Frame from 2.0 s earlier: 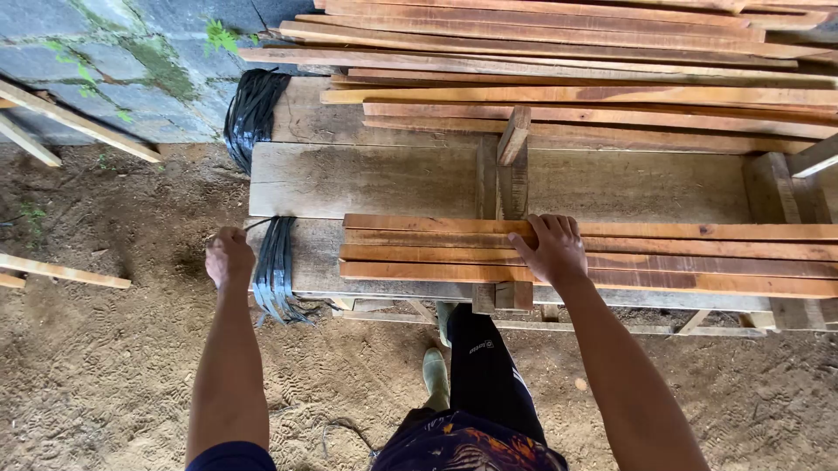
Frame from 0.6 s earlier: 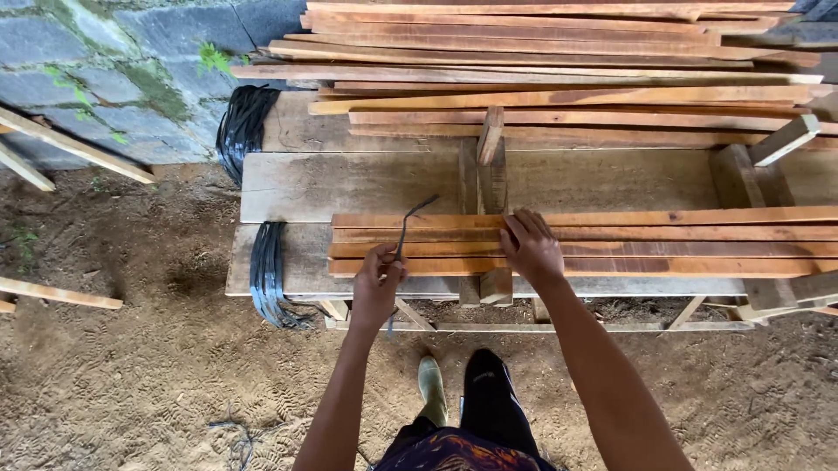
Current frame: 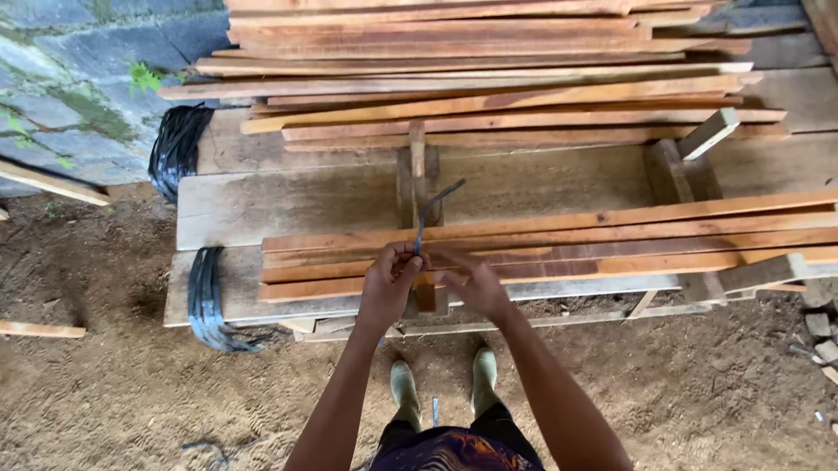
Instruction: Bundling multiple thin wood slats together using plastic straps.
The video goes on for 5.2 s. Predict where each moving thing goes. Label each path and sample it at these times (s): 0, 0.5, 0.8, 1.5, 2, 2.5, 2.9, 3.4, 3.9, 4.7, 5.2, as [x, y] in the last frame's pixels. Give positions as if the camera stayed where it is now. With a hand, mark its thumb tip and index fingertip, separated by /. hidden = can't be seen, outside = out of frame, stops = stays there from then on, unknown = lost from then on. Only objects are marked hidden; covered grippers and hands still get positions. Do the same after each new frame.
black plastic strap: [418, 246] [476, 214] [493, 215] [493, 217] [465, 225] [450, 221] [378, 234] [398, 221] [389, 224] [391, 250] [388, 241]
left hand: [418, 260]/[420, 248] [485, 216]/[483, 214] [471, 203]/[466, 201] [423, 219]/[423, 220] [398, 326]/[392, 346] [410, 301]/[403, 286] [408, 292]/[407, 278] [402, 308]/[409, 298] [399, 304]/[403, 286] [386, 238]/[394, 235] [385, 227]/[385, 228]
right hand: [429, 278]/[430, 250] [485, 257]/[481, 235] [529, 233]/[524, 225] [456, 229]/[449, 207] [399, 223]/[400, 224] [399, 226]/[409, 228] [405, 228]/[415, 234] [399, 218]/[400, 217] [407, 215]/[392, 202] [403, 218]/[398, 223] [397, 204]/[406, 220]

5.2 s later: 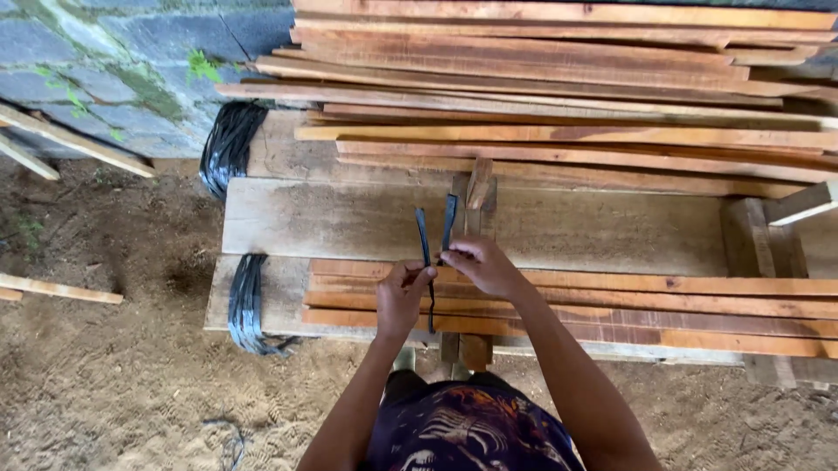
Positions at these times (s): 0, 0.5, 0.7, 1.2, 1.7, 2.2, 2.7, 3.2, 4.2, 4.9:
black plastic strap: [431, 285] [435, 271] [434, 271] [435, 283] [437, 281] [428, 271] [440, 267] [437, 272] [446, 268] [438, 276]
left hand: [429, 268]/[428, 265] [439, 261]/[435, 262] [440, 263]/[436, 265] [438, 268]/[445, 270] [443, 255]/[445, 270] [429, 247]/[434, 262] [397, 258]/[394, 264] [428, 247]/[429, 243] [421, 261]/[421, 259] [418, 271]/[429, 284]
right hand: [447, 250]/[454, 268] [448, 255]/[443, 249] [441, 263]/[435, 256] [450, 260]/[442, 263] [456, 262]/[446, 256] [457, 253]/[448, 244] [480, 244]/[482, 238] [434, 236]/[432, 232] [454, 216]/[446, 220] [432, 203]/[433, 222]

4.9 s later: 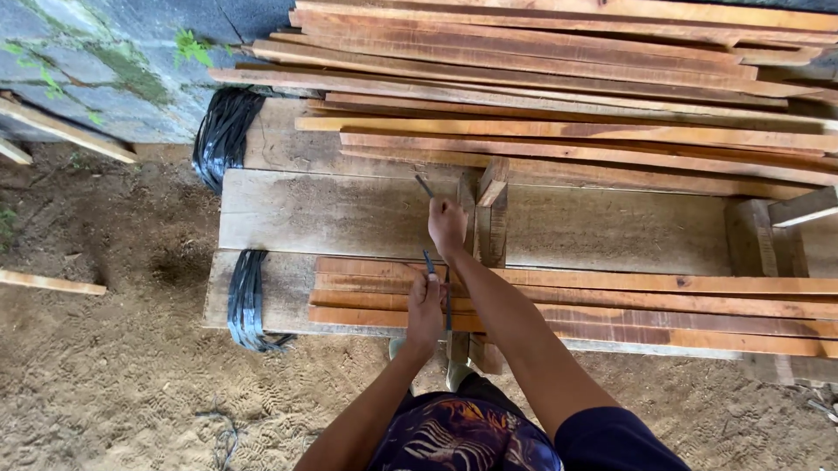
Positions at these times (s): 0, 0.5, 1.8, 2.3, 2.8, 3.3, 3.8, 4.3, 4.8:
black plastic strap: [448, 277] [439, 273] [448, 268] [444, 274] [436, 273] [438, 278] [437, 269] [438, 272] [431, 274]
left hand: [430, 273]/[442, 286] [432, 275]/[443, 289] [441, 285]/[446, 284] [437, 273]/[442, 294] [430, 283]/[440, 297] [423, 269]/[432, 288] [429, 279]/[441, 291] [429, 259]/[424, 286] [424, 268]/[435, 292]
right hand: [438, 202]/[440, 221] [410, 222]/[421, 240] [464, 217]/[454, 226] [450, 205]/[458, 220] [415, 223]/[421, 242] [438, 207]/[440, 230] [413, 218]/[425, 239] stops

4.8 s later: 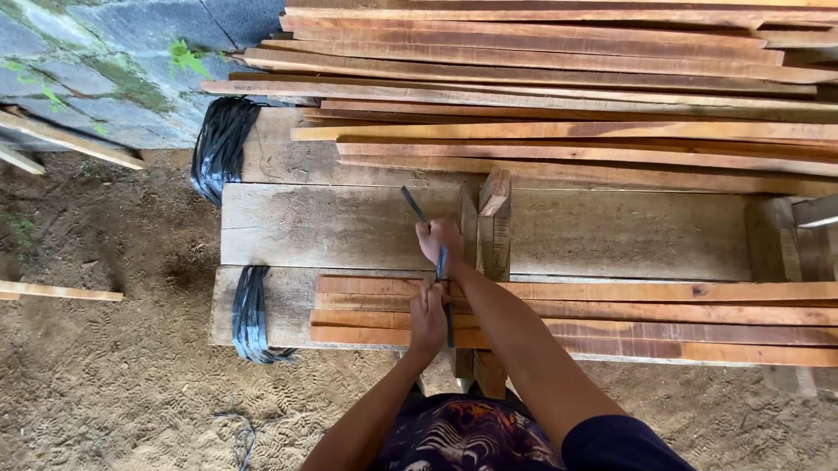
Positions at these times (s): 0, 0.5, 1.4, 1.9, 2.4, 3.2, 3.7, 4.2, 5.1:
black plastic strap: [443, 281] [449, 283] [446, 295] [451, 297] [451, 290] [451, 290] [450, 288] [451, 291] [454, 285]
left hand: [435, 277]/[447, 301] [444, 290]/[451, 308] [432, 246]/[433, 264] [426, 284]/[430, 269] [439, 263]/[437, 276] [449, 277]/[445, 266] [448, 276]/[445, 270] [449, 276]/[445, 274] [451, 280]/[430, 275]
right hand: [421, 224]/[434, 243] [418, 230]/[429, 250] [454, 303]/[446, 290] [458, 295]/[450, 282] [458, 297]/[450, 284] [467, 255]/[458, 239] [450, 263]/[447, 245] [456, 290]/[451, 275] [454, 275]/[467, 288]

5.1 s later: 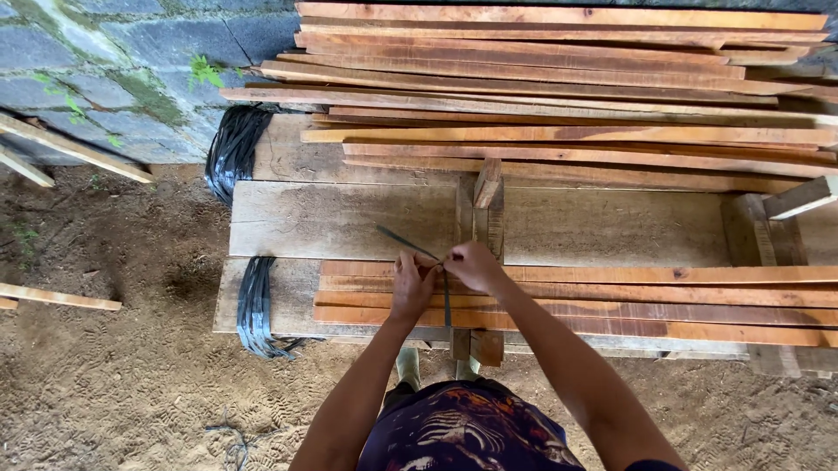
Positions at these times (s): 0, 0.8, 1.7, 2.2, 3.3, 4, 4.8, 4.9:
left hand: [442, 270]/[421, 265] [452, 276]/[438, 264] [434, 287]/[434, 298] [418, 290]/[425, 287] [411, 284]/[402, 257] [279, 318]/[272, 323] [284, 307]/[275, 314] [283, 312]/[285, 318]
right hand: [444, 264]/[457, 276] [444, 266]/[452, 260] [433, 236]/[428, 233] [442, 232]/[451, 225] [513, 274]/[528, 252] [515, 286]/[533, 257] stops

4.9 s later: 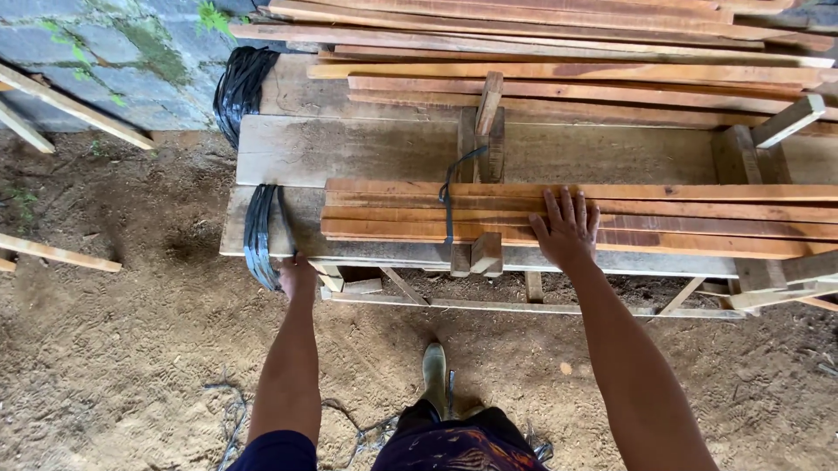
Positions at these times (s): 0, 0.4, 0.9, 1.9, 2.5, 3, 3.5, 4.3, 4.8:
black plastic strap: [287, 229] [323, 244] [501, 276] [696, 229] [753, 174] [699, 174] [710, 186] stops
bundle of thin wood slats: [600, 218] [600, 218] [600, 218] [600, 218] [603, 230] [589, 238] [595, 237] [607, 232] [612, 238]
left hand: [301, 254]/[302, 262] [348, 287]/[352, 295] [523, 282]/[523, 292] [672, 231]/[675, 232] [721, 258]/[717, 213] [719, 271]/[708, 202] [712, 267]/[710, 202] [735, 257]/[709, 199] [724, 221]/[712, 203]
right hand: [530, 214]/[546, 190] [532, 217]/[547, 189] [571, 315]/[560, 264] [749, 247]/[748, 213] [762, 182]/[759, 188] [709, 177]/[704, 190] [723, 190]/[720, 205] [725, 187]/[733, 207] [723, 191]/[736, 209]

